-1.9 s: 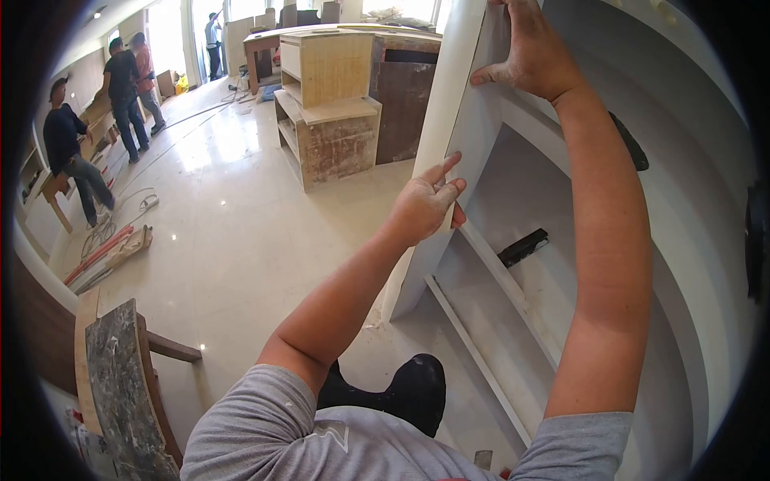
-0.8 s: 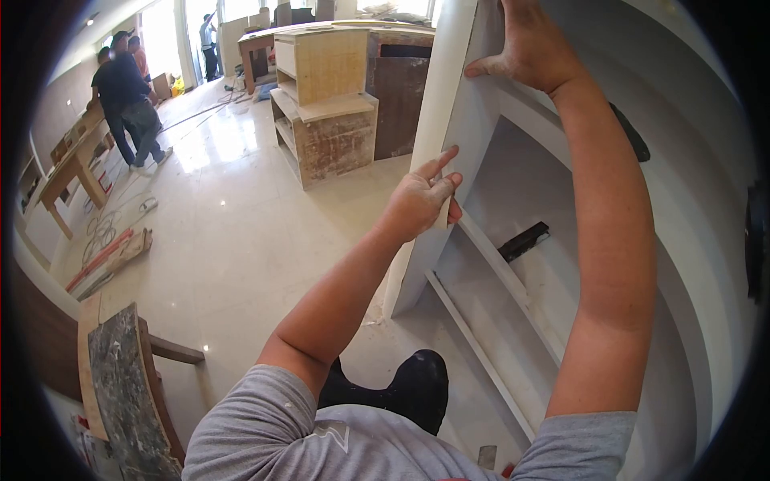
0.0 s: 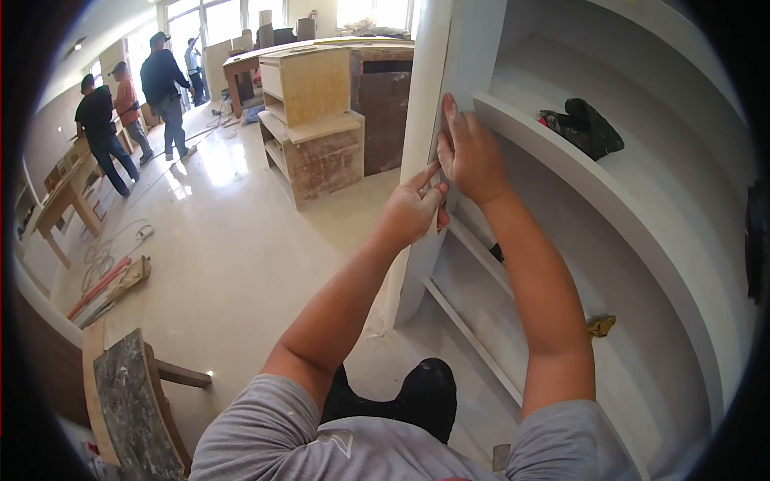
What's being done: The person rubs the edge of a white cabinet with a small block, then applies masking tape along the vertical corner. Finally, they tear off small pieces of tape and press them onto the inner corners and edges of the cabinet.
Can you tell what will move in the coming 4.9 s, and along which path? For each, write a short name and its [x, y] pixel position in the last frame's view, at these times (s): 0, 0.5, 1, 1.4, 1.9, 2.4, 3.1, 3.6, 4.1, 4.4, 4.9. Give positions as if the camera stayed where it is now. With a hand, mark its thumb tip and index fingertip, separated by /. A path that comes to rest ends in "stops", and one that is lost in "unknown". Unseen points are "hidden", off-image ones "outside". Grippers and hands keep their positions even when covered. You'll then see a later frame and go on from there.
roll of cream masking tape: [436, 218] [436, 216] [436, 217] [436, 218] [440, 229] [419, 289] [420, 282] [418, 284] [425, 302] [437, 315] [424, 287]
left hand: [444, 188]/[436, 167] [445, 190]/[437, 166] [448, 189]/[439, 164] [448, 190]/[437, 167] [445, 235]/[443, 207] [425, 301]/[427, 282] [423, 272]/[421, 259] [423, 269]/[423, 255] [431, 292]/[431, 276] [441, 312]/[443, 292] [429, 278]/[427, 263]
right hand: [443, 134]/[447, 94] [446, 48]/[465, 3] [443, 102]/[462, 23] [435, 151]/[444, 131] [434, 167]/[445, 149] [432, 168]/[445, 158] [431, 180]/[439, 169] [428, 196]/[436, 171] [430, 190]/[438, 172] stops

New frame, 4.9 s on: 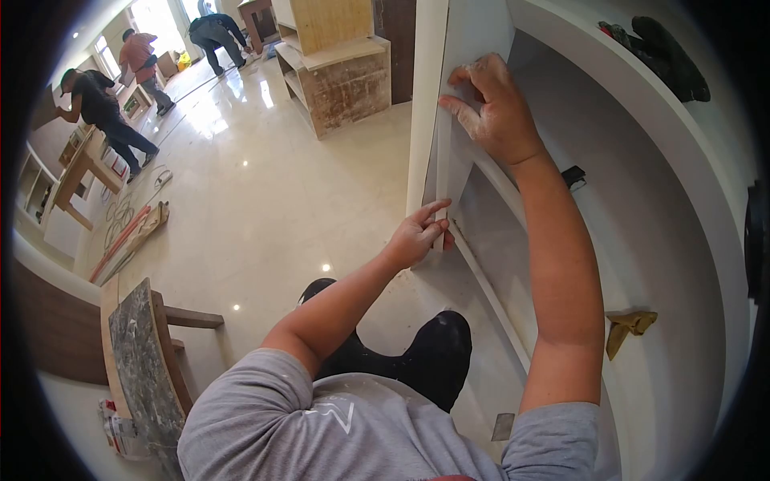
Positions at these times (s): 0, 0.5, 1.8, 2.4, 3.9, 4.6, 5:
right hand: [447, 105]/[457, 81] [447, 110]/[456, 82] [446, 128]/[454, 80] stops

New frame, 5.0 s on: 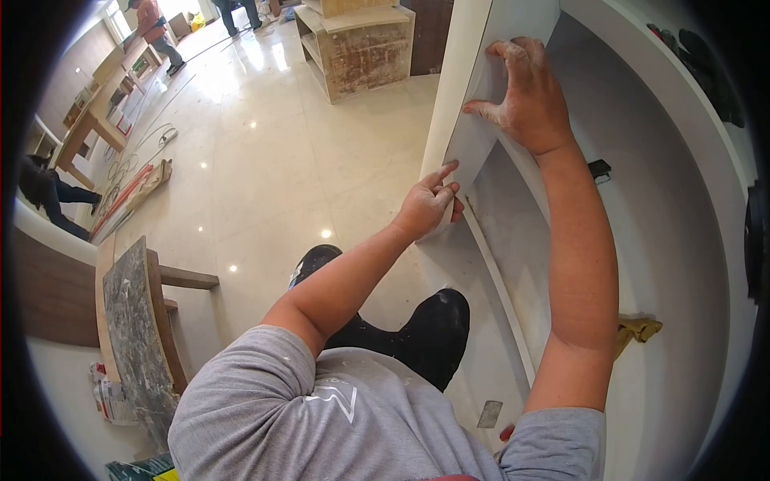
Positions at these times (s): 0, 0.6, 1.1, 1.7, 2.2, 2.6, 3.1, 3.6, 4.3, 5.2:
roll of cream masking tape: [449, 207] [449, 208] [448, 209] [449, 210] [437, 216] [424, 202] [444, 207] [444, 220] [439, 220] [443, 214]
left hand: [456, 187]/[455, 167] [456, 189]/[456, 169] [455, 188]/[452, 167] [456, 191]/[456, 170] [445, 215]/[433, 184] [441, 198]/[434, 187] [459, 186]/[447, 184] [457, 161]/[454, 159] [458, 147]/[460, 143] [462, 146]/[454, 148]
right hand: [472, 102]/[492, 46] [473, 102]/[492, 47] [477, 116]/[496, 78] [469, 122]/[486, 78] [468, 122]/[485, 78] [468, 122]/[489, 79] [470, 119]/[486, 76] [469, 120]/[489, 77] [464, 128]/[491, 89] [462, 128]/[497, 95]

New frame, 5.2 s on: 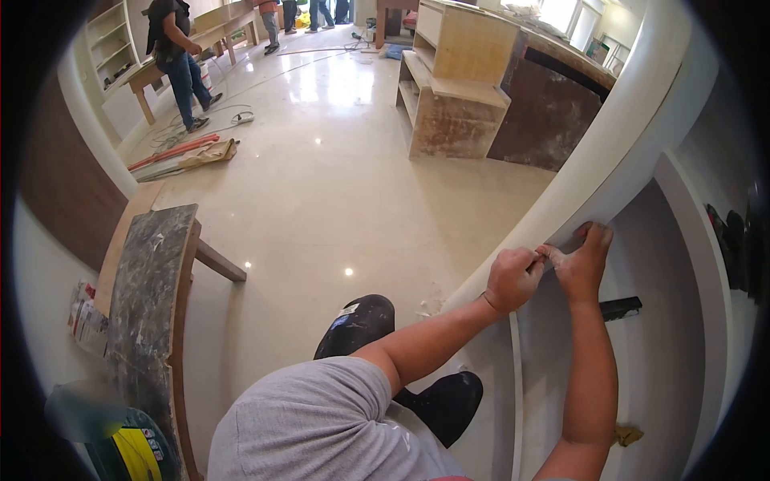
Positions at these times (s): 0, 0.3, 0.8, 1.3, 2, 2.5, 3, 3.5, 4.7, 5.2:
roll of cream masking tape: [503, 309] [504, 307] [478, 336] [447, 367] hidden hidden [439, 334] hidden [461, 337] [458, 342]
left hand: [541, 261]/[535, 261] [552, 337]/[542, 334] [474, 352]/[467, 349] [482, 345]/[484, 340] [496, 349]/[498, 343] [488, 342]/[492, 336] [492, 330]/[497, 324] [479, 322]/[487, 316] [461, 331]/[464, 316] [461, 343]/[456, 337]
right hand: [546, 247]/[583, 231] [544, 248]/[583, 231] [554, 250]/[588, 230] [550, 252]/[587, 231] [549, 252]/[586, 231] [552, 249]/[585, 233] [551, 249]/[586, 234] [527, 269]/[547, 272] [469, 324]/[467, 322] [471, 331]/[470, 329]

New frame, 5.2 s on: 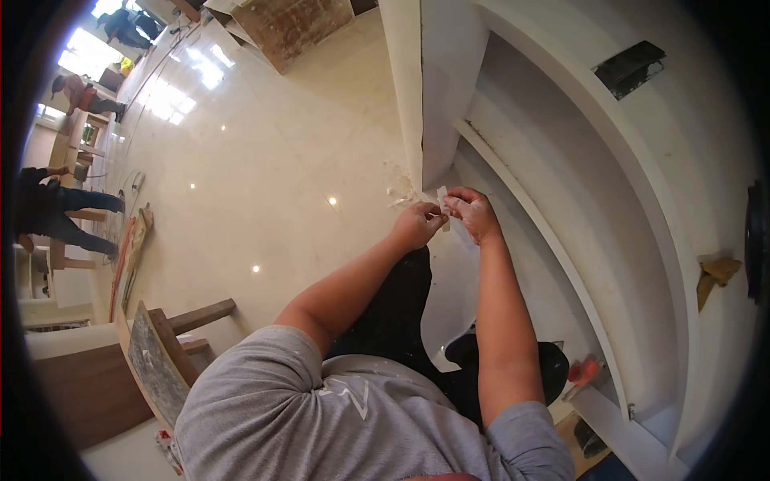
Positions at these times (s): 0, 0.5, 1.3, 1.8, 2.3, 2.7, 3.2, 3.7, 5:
roll of cream masking tape: [443, 219] [440, 215] [373, 195] [354, 186] [381, 180] [427, 230] [440, 243] [520, 230] [518, 218]
left hand: [447, 219]/[437, 214] [436, 217]/[431, 215] [383, 197]/[373, 189] [382, 193]/[360, 171] [402, 194]/[387, 166] [429, 249]/[423, 201] [438, 242]/[436, 202] [414, 152]/[408, 144] [408, 151]/[406, 144]
right hand: [447, 198]/[445, 196] [454, 189]/[455, 186] [429, 159]/[435, 161] [421, 172]/[425, 175] [417, 183]/[420, 178] [424, 216]/[440, 199] [459, 214]/[460, 215] [551, 200]/[549, 199] [546, 184]/[547, 186]

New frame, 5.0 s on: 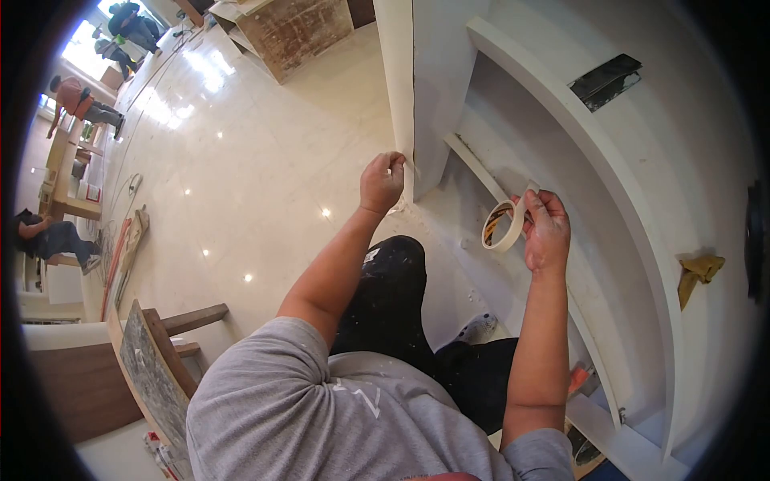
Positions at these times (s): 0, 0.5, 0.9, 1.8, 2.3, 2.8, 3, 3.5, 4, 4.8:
left hand: [401, 162]/[399, 156] [402, 166]/[400, 160] [400, 161]/[397, 160] [404, 171]/[400, 165] [411, 187]/[409, 184] [469, 238]/[463, 236] [457, 257]/[449, 253] [364, 209]/[363, 201] [369, 177]/[370, 170] [401, 166]/[401, 163]

